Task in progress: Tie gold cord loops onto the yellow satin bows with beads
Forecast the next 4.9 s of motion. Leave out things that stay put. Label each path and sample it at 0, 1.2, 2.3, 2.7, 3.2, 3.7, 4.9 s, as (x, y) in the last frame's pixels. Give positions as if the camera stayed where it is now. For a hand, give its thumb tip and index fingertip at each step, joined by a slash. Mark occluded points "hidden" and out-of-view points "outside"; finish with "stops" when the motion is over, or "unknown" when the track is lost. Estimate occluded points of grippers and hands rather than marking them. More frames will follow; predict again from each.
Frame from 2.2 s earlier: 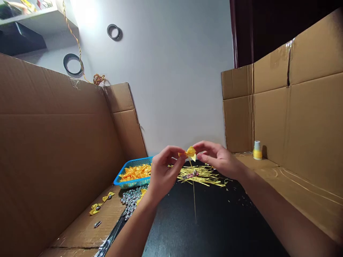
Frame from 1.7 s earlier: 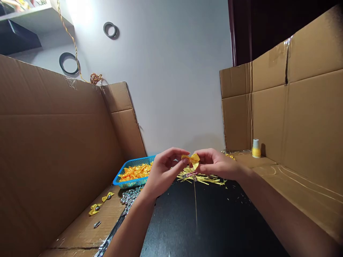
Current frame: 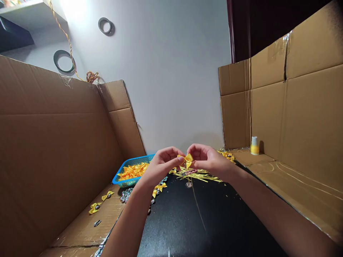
yellow satin bow with silver bead: (187, 159) (196, 176) (195, 169) (196, 166) (190, 163) (187, 155) (195, 163)
long thin yellow thread: (196, 198) (201, 155) (207, 149) (208, 146) (203, 205) (203, 206) (207, 201)
left hand: (186, 158)/(184, 159) (193, 173)/(187, 172) (192, 170)/(189, 164) (192, 166)/(189, 163) (189, 163)/(186, 159) (186, 157)/(182, 156) (193, 163)/(190, 162)
right hand: (187, 168)/(189, 157) (207, 141)/(209, 138) (221, 130)/(226, 127) (207, 139)/(204, 138) (194, 162)/(196, 163) (193, 173)/(195, 171) (195, 154)/(200, 160)

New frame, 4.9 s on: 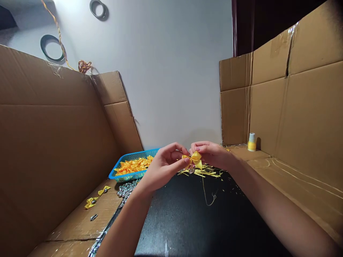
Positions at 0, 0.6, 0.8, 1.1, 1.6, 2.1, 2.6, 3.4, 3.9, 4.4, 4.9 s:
long thin yellow thread: (205, 196) (205, 195) (205, 195) (205, 195) (204, 189) (206, 187) (207, 185) (210, 179) (213, 178) (210, 178) (214, 175)
left hand: (192, 158)/(189, 157) (192, 156)/(188, 156) (190, 156)/(187, 156) (191, 155)/(187, 155) (194, 160)/(189, 160) (191, 156)/(185, 153) (190, 155)/(188, 154) (190, 151)/(192, 152) (196, 155)/(196, 152) (196, 155)/(196, 151) (193, 151)/(194, 149)
right hand: (194, 149)/(199, 155) (194, 149)/(200, 154) (193, 149)/(199, 155) (192, 148)/(197, 153) (194, 142)/(200, 147) (198, 139)/(202, 147) (198, 139)/(204, 148) (198, 135)/(207, 147) (195, 141)/(212, 146) (197, 136)/(212, 144) (198, 137)/(215, 143)

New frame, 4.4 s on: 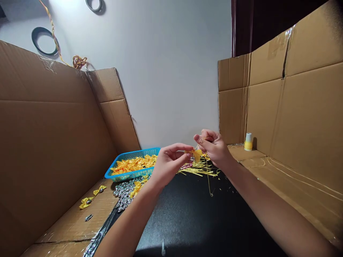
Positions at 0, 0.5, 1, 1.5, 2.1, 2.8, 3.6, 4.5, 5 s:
yellow satin bow with silver bead: (196, 153) (194, 152) (198, 157) (195, 159) (194, 156) (198, 159) hidden (191, 181) (189, 177)
long thin yellow thread: (208, 177) (215, 173) (215, 173) (214, 173) (219, 172) (223, 172) (205, 181) hidden hidden
left hand: (194, 154)/(194, 150) (191, 151)/(192, 149) (197, 156)/(196, 153) (198, 157)/(195, 156) (189, 149)/(193, 151) (201, 158)/(197, 155) (180, 214)/(185, 215) (186, 184)/(190, 190) (184, 177)/(191, 179)
right hand: (196, 136)/(210, 143) (197, 136)/(213, 143) (200, 135)/(214, 142) (200, 134)/(214, 141) (202, 133)/(214, 139) (198, 136)/(211, 141) (233, 145)/(245, 145) unknown

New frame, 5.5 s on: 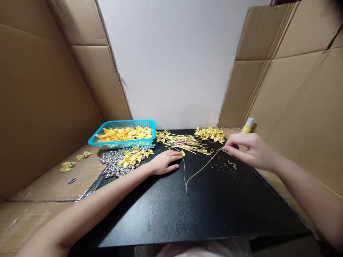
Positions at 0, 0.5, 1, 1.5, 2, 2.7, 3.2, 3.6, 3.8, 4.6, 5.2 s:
yellow satin bow with silver bead: (182, 153) (175, 191) (175, 198) (192, 197) stops
long thin yellow thread: (196, 173) (188, 158) (186, 166) (187, 172) stops
short gold cord: hidden hidden hidden (180, 148) (166, 171) (161, 170) (158, 172) (154, 172) (150, 183) (184, 182) (191, 167)
left hand: (179, 167)/(184, 159) (175, 228)/(182, 204) (171, 243)/(187, 204) (203, 236)/(202, 193) (153, 209)/(157, 194) (152, 204)/(153, 191) (152, 204)/(153, 192) (150, 206)/(151, 191) (144, 196)/(146, 181) (179, 182)/(179, 188) (187, 163)/(182, 171)
right hand: (225, 146)/(229, 152) (206, 116)/(208, 118) (179, 138)/(181, 137) (180, 156)/(178, 154) (181, 175)/(176, 175) (170, 170)/(171, 170) (168, 175)/(167, 172) (160, 173)/(164, 171) (158, 181)/(161, 179) (190, 179)/(192, 181) (192, 171)/(196, 178)

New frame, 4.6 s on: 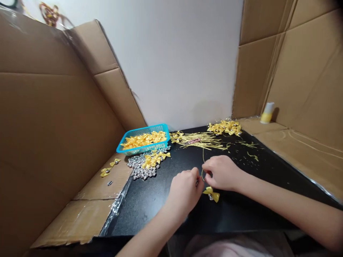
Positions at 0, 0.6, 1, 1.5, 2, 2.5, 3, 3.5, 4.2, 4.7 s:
short gold cord: (203, 178) (207, 163) (204, 164) (203, 160) (201, 157) (201, 161) (201, 162) (199, 164) (200, 162) (201, 166)
left hand: (198, 178)/(198, 184) (203, 160)/(199, 168) (203, 159)/(200, 164) (194, 165)/(193, 168) (199, 154)/(195, 158) (201, 157)/(197, 159) (201, 157)/(197, 159) (200, 156)/(194, 154) (199, 156)/(197, 155) (200, 158)/(200, 157)
right hand: (208, 175)/(211, 177) (210, 167)/(215, 173) (208, 163)/(209, 169) (211, 160)/(212, 165) (205, 161)/(205, 166) (205, 160)/(202, 162) (205, 160)/(200, 161) (203, 161)/(200, 162) (203, 158)/(197, 159) (201, 161)/(199, 162)

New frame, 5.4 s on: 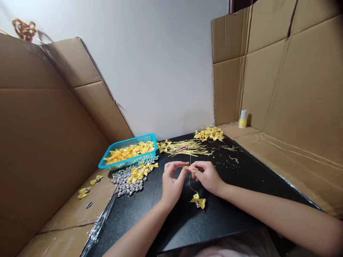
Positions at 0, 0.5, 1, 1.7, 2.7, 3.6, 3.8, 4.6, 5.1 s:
yellow satin bow with silver bead: (198, 201) (198, 201) (198, 201) (198, 201) (198, 201) (198, 206) (200, 208) (196, 199) (196, 199)
short gold cord: (188, 170) (188, 172) (188, 171) (187, 168) (189, 174) (205, 224) (205, 226) (202, 211) (201, 209)
left hand: (186, 168)/(187, 167) (186, 169)/(187, 174) (182, 167)/(185, 170) (183, 167)/(186, 168) (185, 167)/(187, 169) (196, 204)/(195, 201) (195, 208)/(194, 209) (199, 201)/(199, 198) (199, 202)/(198, 200)
right hand: (188, 168)/(190, 176) (187, 170)/(191, 178) (192, 167)/(188, 171) (192, 165)/(188, 170) (190, 167)/(189, 170) (207, 211)/(205, 219) (207, 212)/(205, 220) (202, 200)/(201, 206) (201, 199)/(201, 204)

